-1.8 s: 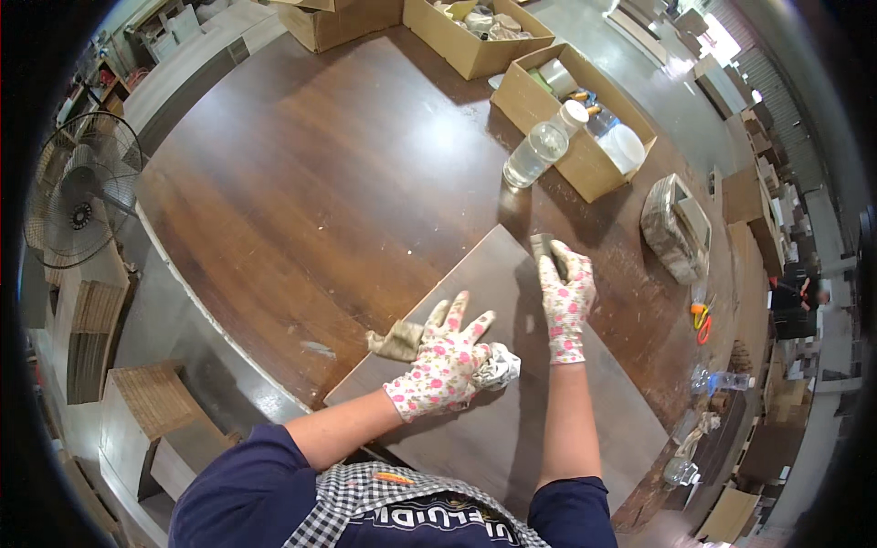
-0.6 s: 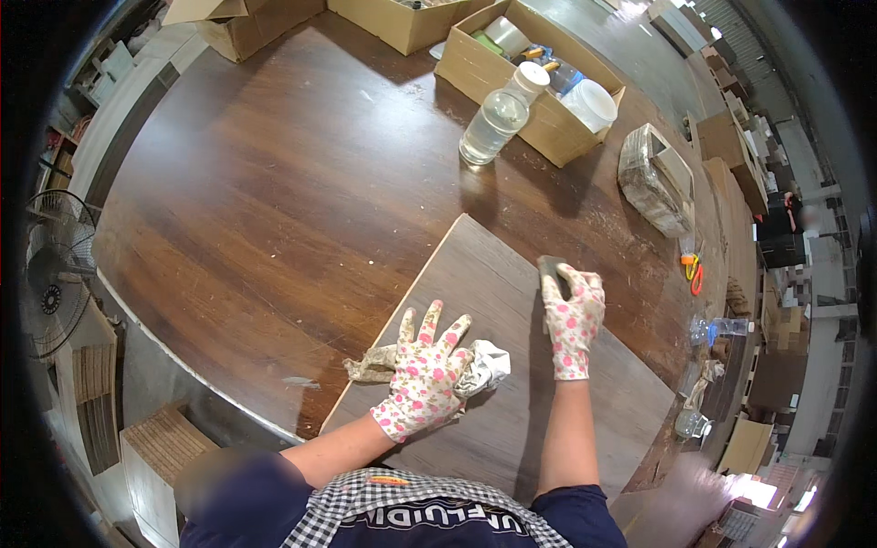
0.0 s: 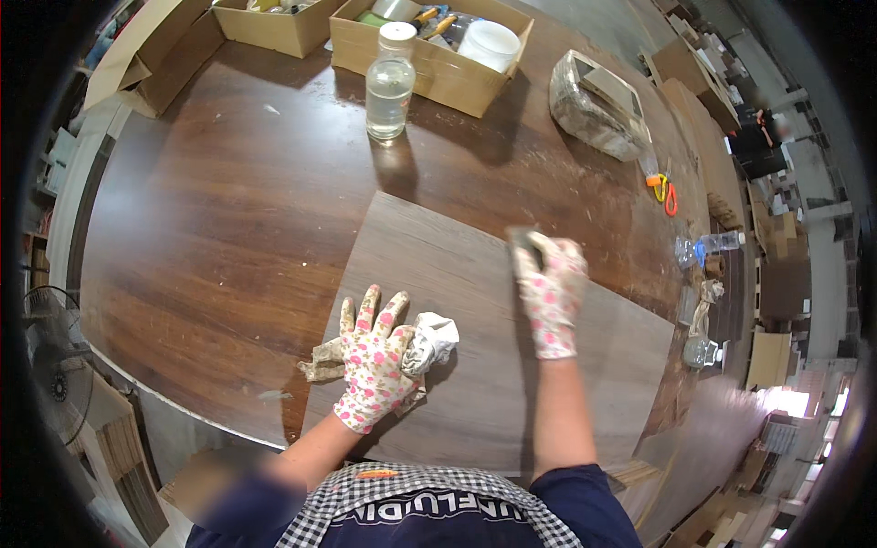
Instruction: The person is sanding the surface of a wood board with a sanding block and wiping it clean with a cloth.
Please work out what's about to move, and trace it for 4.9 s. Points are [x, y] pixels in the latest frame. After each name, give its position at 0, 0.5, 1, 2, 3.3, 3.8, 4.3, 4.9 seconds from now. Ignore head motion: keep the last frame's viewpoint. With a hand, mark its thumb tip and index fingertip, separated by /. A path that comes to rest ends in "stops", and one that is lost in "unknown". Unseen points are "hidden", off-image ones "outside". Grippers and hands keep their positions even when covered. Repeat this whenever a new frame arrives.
gray sanding block: [523, 242] [567, 262] [588, 282] [664, 371] [665, 358] [662, 357] [665, 356] [668, 389]
stained white cloth: [411, 349] [405, 348] [386, 342] [594, 349] [429, 267] [383, 218] [399, 240] [624, 305]
left hand: [418, 363]/[410, 335] [418, 349]/[404, 326] [400, 339]/[388, 314] [583, 369]/[612, 335] [443, 281]/[447, 232] [399, 218]/[398, 194] [407, 247]/[406, 209] [620, 320]/[637, 284]
right hand: [523, 255]/[535, 242] [568, 273]/[579, 262] [594, 294]/[604, 282] [663, 382]/[670, 370] [668, 371]/[677, 364] [666, 368]/[675, 360] [668, 366]/[676, 358] [671, 405]/[670, 390]

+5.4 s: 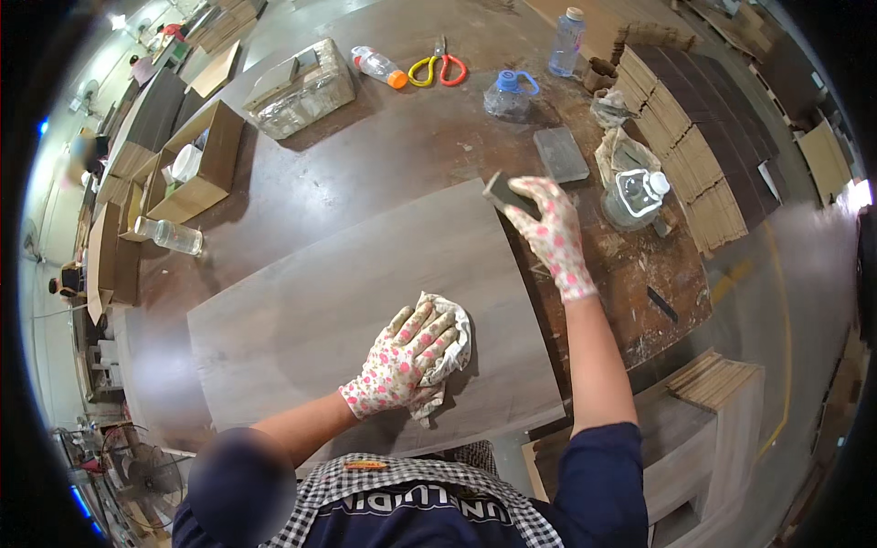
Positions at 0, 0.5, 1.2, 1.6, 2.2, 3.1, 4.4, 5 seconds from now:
gray sanding block: [511, 196] [527, 254] [536, 402] [491, 397] [498, 376] [596, 361] [328, 474] [273, 480]
stained white cloth: [441, 349] [438, 341] [439, 216] [469, 208] [244, 296] [328, 446] [263, 484] [288, 496]
left hand: [438, 382]/[453, 330] [439, 376]/[451, 321] [445, 238]/[445, 187] [477, 228]/[490, 187] [248, 289]/[253, 278] [331, 466]/[334, 441] [273, 498]/[255, 478] [296, 507]/[281, 488]
right hand: [510, 209]/[516, 185] [531, 273]/[535, 246] [527, 420]/[546, 399] [486, 424]/[506, 396] [493, 399]/[512, 375] [593, 374]/[609, 360] [340, 489]/[334, 481] [289, 495]/[276, 483]

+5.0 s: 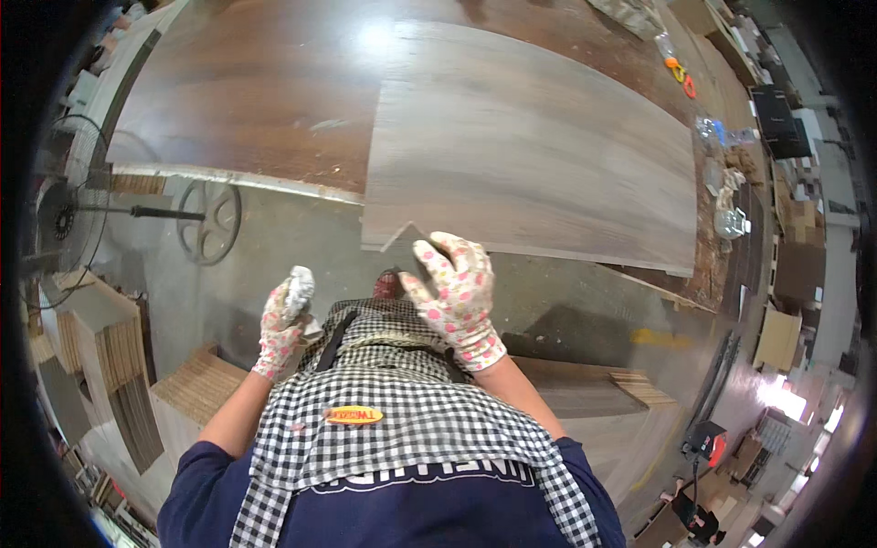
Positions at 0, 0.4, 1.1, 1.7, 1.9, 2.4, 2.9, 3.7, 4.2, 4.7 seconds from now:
gray wood-grain board: [541, 153] [541, 153] [541, 153] [541, 153] [541, 153] [541, 153] [541, 153] [520, 190] [544, 151] [588, 117]
gray sanding block: [407, 245] [630, 283] [688, 325] [695, 218] [695, 220] [703, 224] [708, 214] [693, 170] [762, 177] [771, 215]
stained white cloth: [300, 299] [346, 223] [658, 265] [473, 245] [330, 248] [282, 279] [272, 254] [305, 245] [325, 246] outside
left hand: [305, 320]/[293, 284] [344, 239]/[344, 196] [662, 290]/[677, 274] [470, 281]/[485, 246] [340, 259]/[322, 229] [270, 282]/[249, 254] [252, 237]/[246, 225] [317, 240]/[303, 236] [297, 187]/[299, 176] outside
right hand: [413, 279]/[425, 249] [621, 290]/[637, 285] [687, 330]/[689, 325] [701, 227]/[700, 219] [701, 232]/[699, 224] [713, 235]/[707, 223] [711, 222]/[707, 206] [701, 170]/[689, 158] [767, 176]/[759, 165] [772, 211]/[765, 208]

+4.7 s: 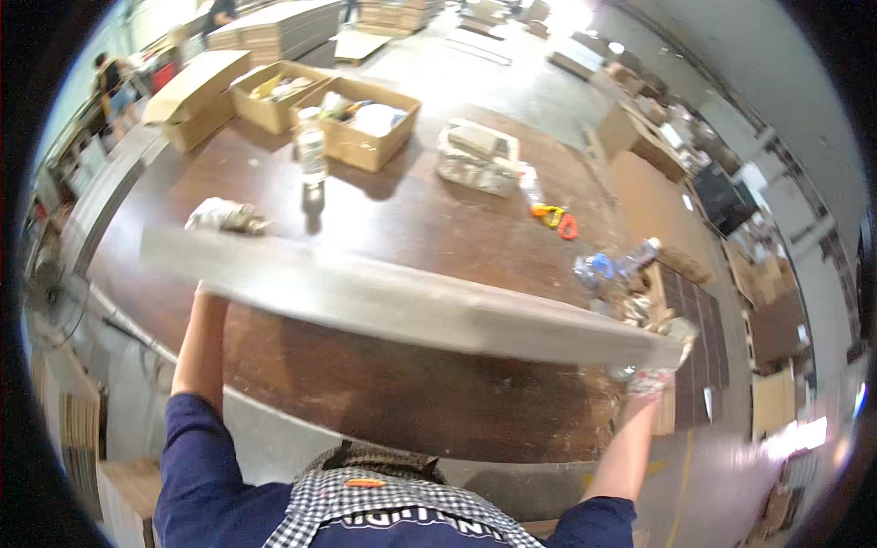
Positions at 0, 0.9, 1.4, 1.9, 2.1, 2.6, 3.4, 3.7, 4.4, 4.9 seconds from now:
gray wood-grain board: [418, 304] [414, 372] stops
gray sanding block: [680, 333] [606, 439] [583, 437] [576, 436] [596, 440] [582, 326] [577, 325] [576, 379] [560, 486] [522, 453]
stained white cloth: [226, 216] [174, 374] [146, 322] [374, 311] [502, 355] [449, 314] [453, 315] [451, 314] [451, 311] [535, 324]
left hand: [233, 199]/[244, 206] [165, 355]/[169, 350] [108, 292]/[125, 277] [411, 345]/[411, 307] [510, 403]/[530, 375] [476, 351]/[483, 316] [477, 352]/[487, 320] [472, 346]/[482, 316] [475, 334]/[480, 305] [535, 367]/[557, 346]
right hand: [680, 328]/[671, 328] [617, 443]/[607, 427] [596, 446]/[581, 424] [593, 445]/[571, 420] [602, 449]/[594, 428] [577, 332]/[589, 318] [572, 332]/[581, 318] [571, 389]/[582, 373] [552, 498]/[567, 481] [509, 463]/[530, 451]

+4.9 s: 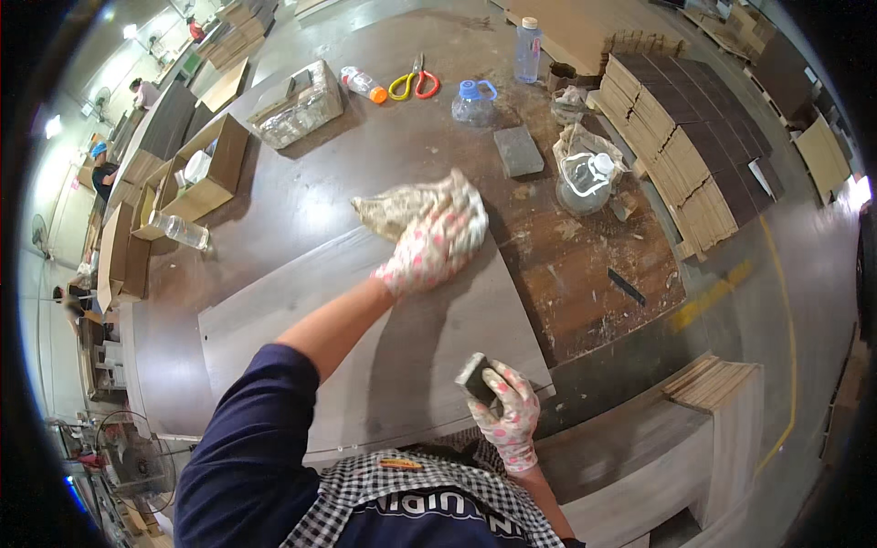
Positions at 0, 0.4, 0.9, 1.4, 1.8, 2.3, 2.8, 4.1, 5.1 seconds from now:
gray sanding block: [478, 378] [489, 376] [552, 413] [580, 408] [580, 403] [557, 377] [403, 447] [431, 446] [267, 449]
stained white cloth: [428, 214] [462, 219] [503, 307] [530, 343] [334, 393] [321, 422] [271, 490] [318, 472] [306, 482]
left hand: [465, 258]/[475, 218] [486, 267]/[506, 231] [501, 393]/[549, 342] [505, 403]/[538, 398] [362, 434]/[378, 416] [359, 455]/[362, 429] [254, 479]/[247, 465] [315, 476]/[316, 461] [302, 482]/[303, 466]
right hand: [468, 397]/[486, 373] [475, 393]/[497, 370] [556, 442]/[564, 392] [580, 431]/[590, 415] [582, 417]/[590, 396] [558, 398]/[569, 370] [410, 462]/[406, 446] [429, 454]/[437, 443] [278, 463]/[264, 448]

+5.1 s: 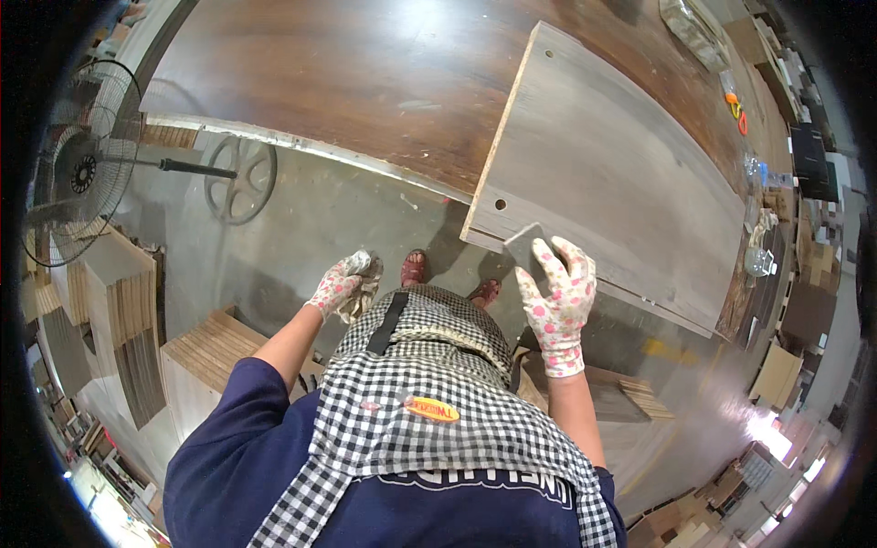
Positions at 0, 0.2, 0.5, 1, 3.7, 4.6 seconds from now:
gray sanding block: [528, 247] [490, 226] [489, 229] [595, 272] [575, 199] [556, 16]
stained white cloth: [359, 284] [363, 282] [362, 286] [363, 274] [328, 238] [503, 168]
left hand: [356, 282]/[366, 261] [360, 280]/[366, 260] [361, 283]/[366, 263] [359, 272]/[361, 257] [332, 235]/[315, 213] [496, 190]/[499, 148]
right hand: [522, 272]/[538, 245] [495, 256]/[500, 224] [494, 256]/[495, 228] [593, 294]/[602, 272] [587, 226]/[589, 199] [558, 30]/[557, 14]

